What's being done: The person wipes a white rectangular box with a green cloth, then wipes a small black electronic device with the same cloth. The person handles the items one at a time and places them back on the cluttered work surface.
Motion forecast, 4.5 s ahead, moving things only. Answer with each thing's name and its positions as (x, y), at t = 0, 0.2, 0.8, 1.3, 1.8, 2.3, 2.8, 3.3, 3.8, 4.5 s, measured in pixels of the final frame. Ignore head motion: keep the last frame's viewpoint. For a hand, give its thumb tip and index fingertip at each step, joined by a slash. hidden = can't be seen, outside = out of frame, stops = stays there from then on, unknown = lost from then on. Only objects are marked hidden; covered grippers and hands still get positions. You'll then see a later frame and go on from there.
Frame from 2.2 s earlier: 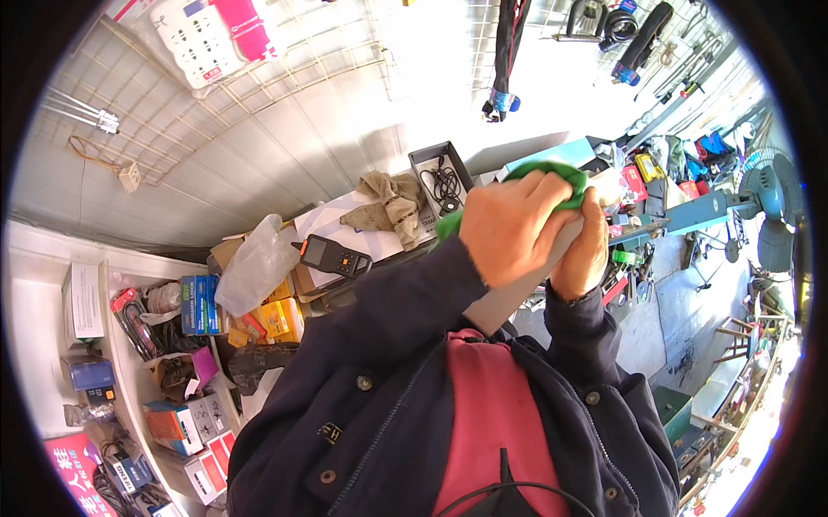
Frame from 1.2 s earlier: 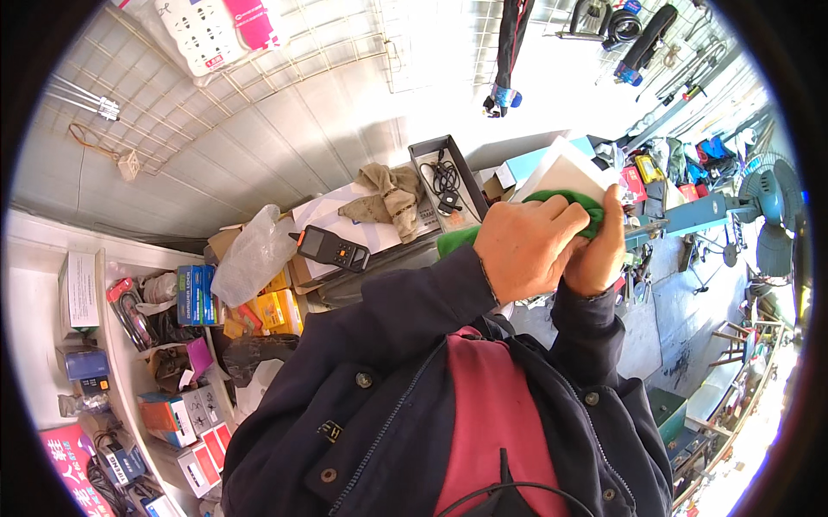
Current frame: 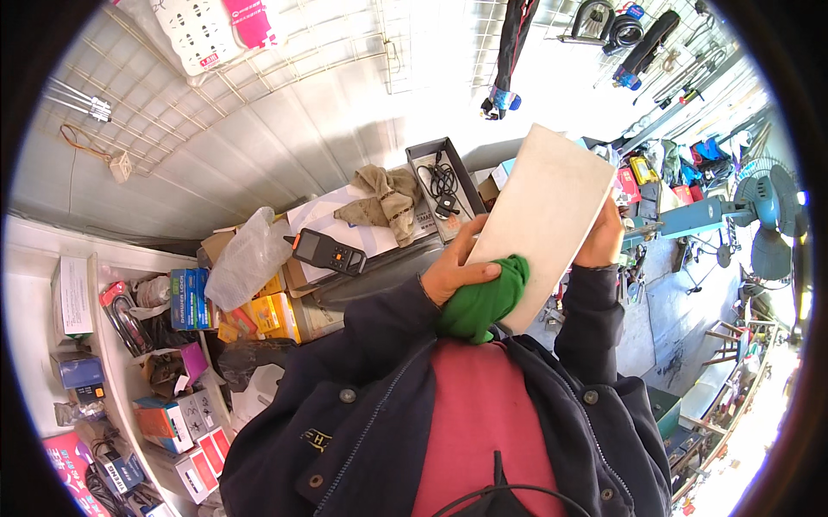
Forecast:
white rectangular box: (541, 222) (500, 179) (470, 178) (430, 180) (419, 202) (424, 193) (405, 181) (415, 157) (400, 143) (422, 155)
green cloth: (485, 297) (484, 273) (487, 276) (549, 255) (519, 268) (502, 254) (502, 241) (517, 196) (493, 183) (515, 132)
left hand: (496, 266)/(494, 217) (489, 235)/(456, 193) (435, 220)/(454, 200) (398, 231)/(414, 200) (387, 240)/(401, 215) (421, 255)/(434, 218) (398, 243)/(410, 200) (420, 246)/(429, 200) (409, 222)/(419, 184) (428, 264)/(442, 213)
right hand: (611, 192)/(582, 172) (533, 234)/(554, 197) (497, 260)/(510, 220) (589, 217)/(568, 209) (539, 245)/(540, 252) (494, 315)/(487, 287) (497, 315)/(482, 270) (486, 299)/(476, 226) (485, 299)/(458, 215) (505, 221)/(477, 169)

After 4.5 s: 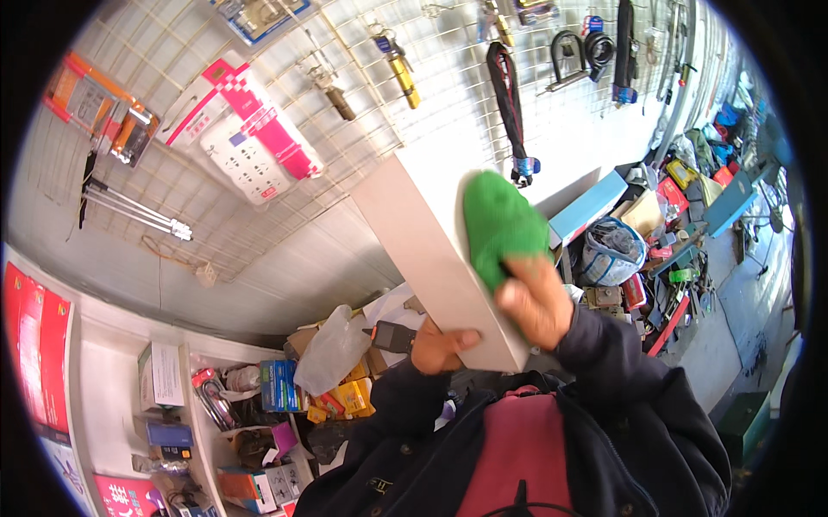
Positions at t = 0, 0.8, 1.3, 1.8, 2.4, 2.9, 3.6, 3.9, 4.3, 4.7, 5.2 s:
white rectangular box: (450, 252) (482, 292) (441, 285) (546, 262) (595, 268) (590, 293) (535, 239) (569, 274) (553, 259) (540, 250) (552, 254)
green cloth: (502, 222) (519, 195) (494, 262) (610, 328) (659, 165) (639, 177) (601, 287) (641, 310) (545, 288) (577, 356) (511, 342)
left hand: (471, 338)/(476, 294) (480, 347)/(489, 305) (451, 332)/(460, 296) (574, 321)/(583, 291) (607, 348)/(617, 298) (598, 351)/(611, 326) (573, 314)/(579, 284) (591, 337)/(597, 294) (581, 328)/(582, 282) (573, 307)/(572, 266) (586, 316)/(589, 276)
right hand: (502, 297)/(485, 258) (501, 268)/(496, 243) (479, 338)/(478, 287) (652, 272)/(620, 245) (710, 236)/(673, 210) (707, 232)/(669, 195) (628, 293)/(612, 238) (663, 248)/(628, 223) (645, 254)/(609, 245) (611, 309)/(588, 287) (609, 305)/(584, 289)

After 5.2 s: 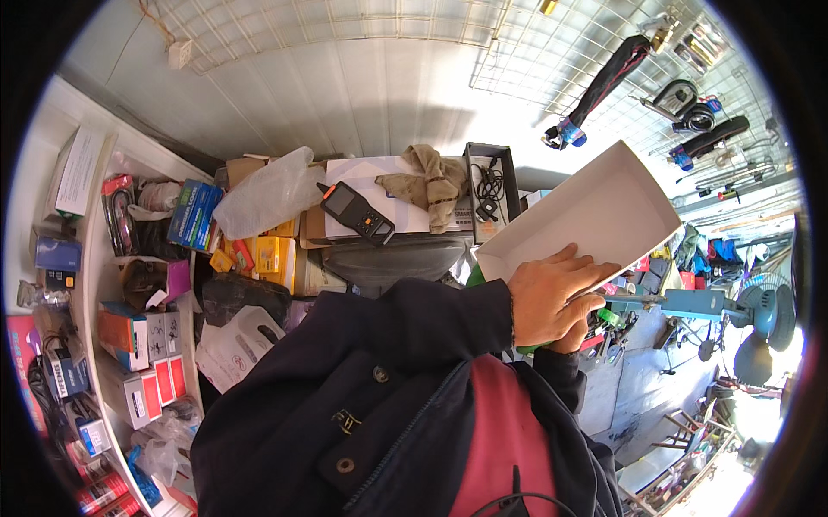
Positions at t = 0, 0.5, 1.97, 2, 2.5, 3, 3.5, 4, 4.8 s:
white rectangular box: (578, 222) (559, 209) (549, 191) (542, 186) (544, 173) (524, 170) (520, 195) (509, 167) (533, 181)
green cloth: (479, 277) (571, 291) (545, 207) (531, 216) (528, 197) (529, 193) (563, 167) (516, 165) (572, 145)
left hand: (592, 299)/(614, 267) (554, 289)/(584, 254) (499, 251)/(498, 182) (495, 246)/(495, 179) (487, 197)/(490, 147) (485, 200)/(478, 154) (484, 225)/(479, 170) (465, 197)/(462, 145) (492, 215)/(495, 152)
right hand: (592, 300)/(573, 271) (571, 285)/(571, 261) (529, 214)/(505, 201) (516, 224)/(490, 213) (501, 203)/(475, 194) (504, 200)/(482, 187) (591, 127)/(531, 140) (474, 200)/(475, 182) (517, 160)/(537, 141)

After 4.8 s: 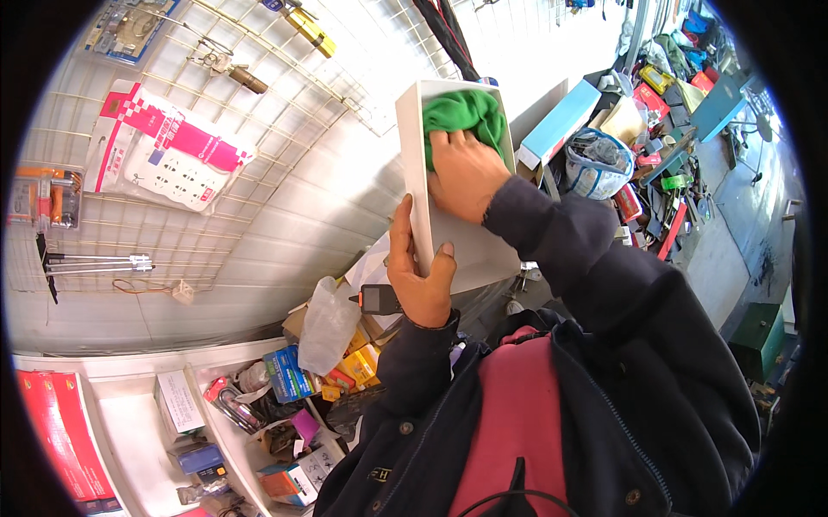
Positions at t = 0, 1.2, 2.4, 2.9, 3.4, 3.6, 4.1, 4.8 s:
white rectangular box: (457, 191) (480, 209) (448, 178) (462, 250) (459, 233) (475, 243) (467, 200) (466, 198)
green cloth: (466, 119) (500, 145) (429, 166) (443, 237) (454, 221) (474, 235) (472, 222) (466, 232)
left hand: (446, 251)/(409, 201) (458, 265)/(436, 210) (455, 263)/(415, 232) (366, 232)/(403, 200) (380, 228)/(400, 195) (400, 233)/(420, 201) (380, 249)/(441, 231) (393, 258)/(426, 234)
right hand: (438, 180)/(439, 148) (471, 178)/(457, 154) (394, 207)/(397, 181) (416, 326)/(404, 258) (430, 295)/(425, 262) (441, 302)/(429, 275) (482, 304)/(466, 284) (451, 335)/(458, 288)

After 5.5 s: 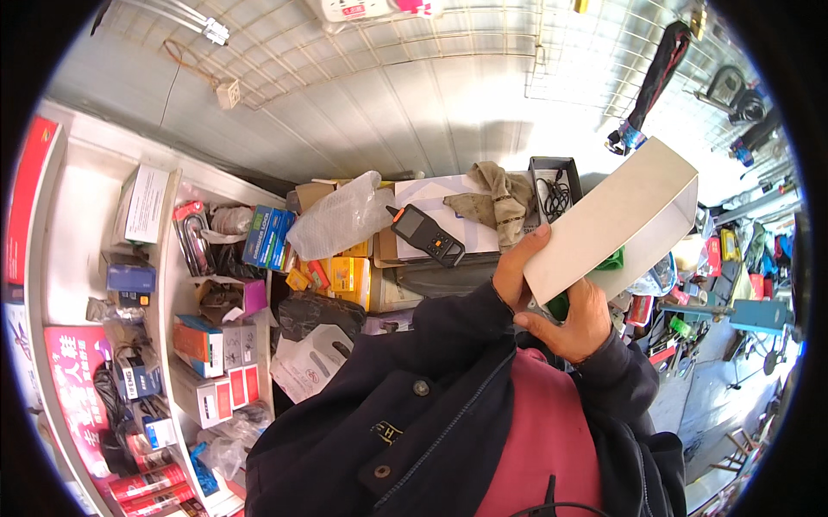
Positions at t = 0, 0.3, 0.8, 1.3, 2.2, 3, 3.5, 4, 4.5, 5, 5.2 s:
white rectangular box: (615, 222) (613, 213) (578, 193) (576, 201) (593, 213) (593, 224) (592, 249) (593, 215) (564, 251) (566, 275) (555, 290)
green cloth: (589, 274) (606, 268) (568, 220) (586, 211) (550, 301) (626, 319) (663, 182) (595, 220) (613, 216) (644, 253) (618, 258)
left hand: (541, 224)/(573, 229) (533, 221)/(569, 222) (474, 207)/(520, 201) (481, 208)/(513, 204) (507, 226)/(541, 211) (548, 255)/(548, 221) (546, 264)/(552, 237) (522, 257)/(528, 232) (509, 251)/(519, 231) (493, 272)/(511, 259) (518, 307)/(520, 259)
right hand: (524, 320)/(547, 269) (533, 315)/(547, 254) (516, 312)/(536, 265) (543, 296)/(539, 262) (513, 321)/(521, 284) (635, 324)/(632, 286) (626, 236)/(637, 199) (565, 266)/(570, 224) (584, 260)/(589, 217) (656, 225)/(635, 209) (620, 238)/(607, 236)

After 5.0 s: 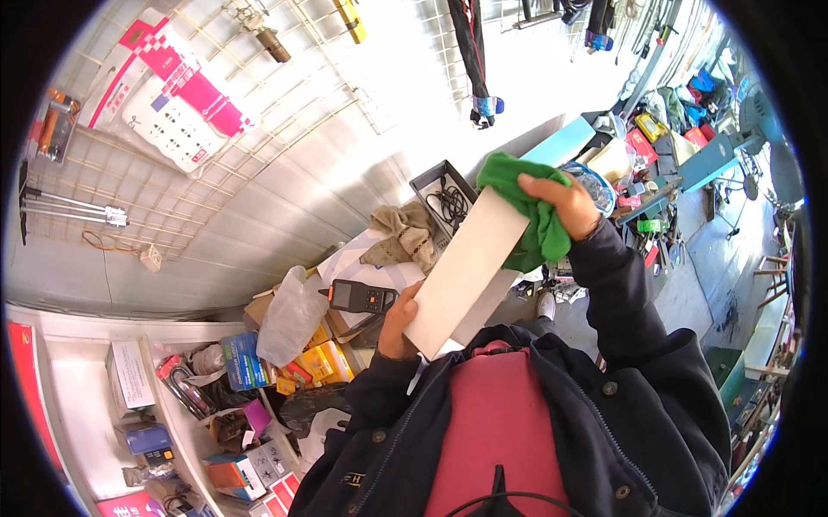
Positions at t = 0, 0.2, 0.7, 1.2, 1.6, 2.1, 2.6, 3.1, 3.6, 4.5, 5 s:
white rectangular box: (476, 269) (478, 286) (490, 276) (494, 281) (446, 277) (356, 245) (351, 251) (375, 247) (374, 236) stops
green cloth: (530, 207) (514, 225) (530, 242) (564, 219) (534, 266) (440, 245) (538, 297) (546, 304) (553, 307) (571, 303) (565, 303)
bundle of black cables: (450, 204) (450, 204) (450, 204) (450, 204) (450, 204) (450, 204) (450, 204) (450, 204) (450, 204) (442, 222) (431, 216)
left hand: (413, 303)/(430, 281) (450, 320)/(437, 278) (469, 309)/(452, 248) (453, 311)/(443, 249) (422, 298)/(396, 250) (326, 247)/(340, 228) (329, 253)/(333, 244) (359, 250)/(341, 240) (432, 214)/(453, 200) (434, 214)/(448, 210) (412, 203)/(418, 194)
right hand: (524, 177)/(501, 175) (502, 208)/(496, 213) (533, 231)/(517, 232) (573, 231)/(555, 213) (550, 231)/(532, 223) (467, 299)/(456, 283) (563, 274)/(543, 265) (568, 281)/(550, 272) (574, 284)/(558, 276) (592, 284)/(576, 278) (584, 285)/(570, 278)

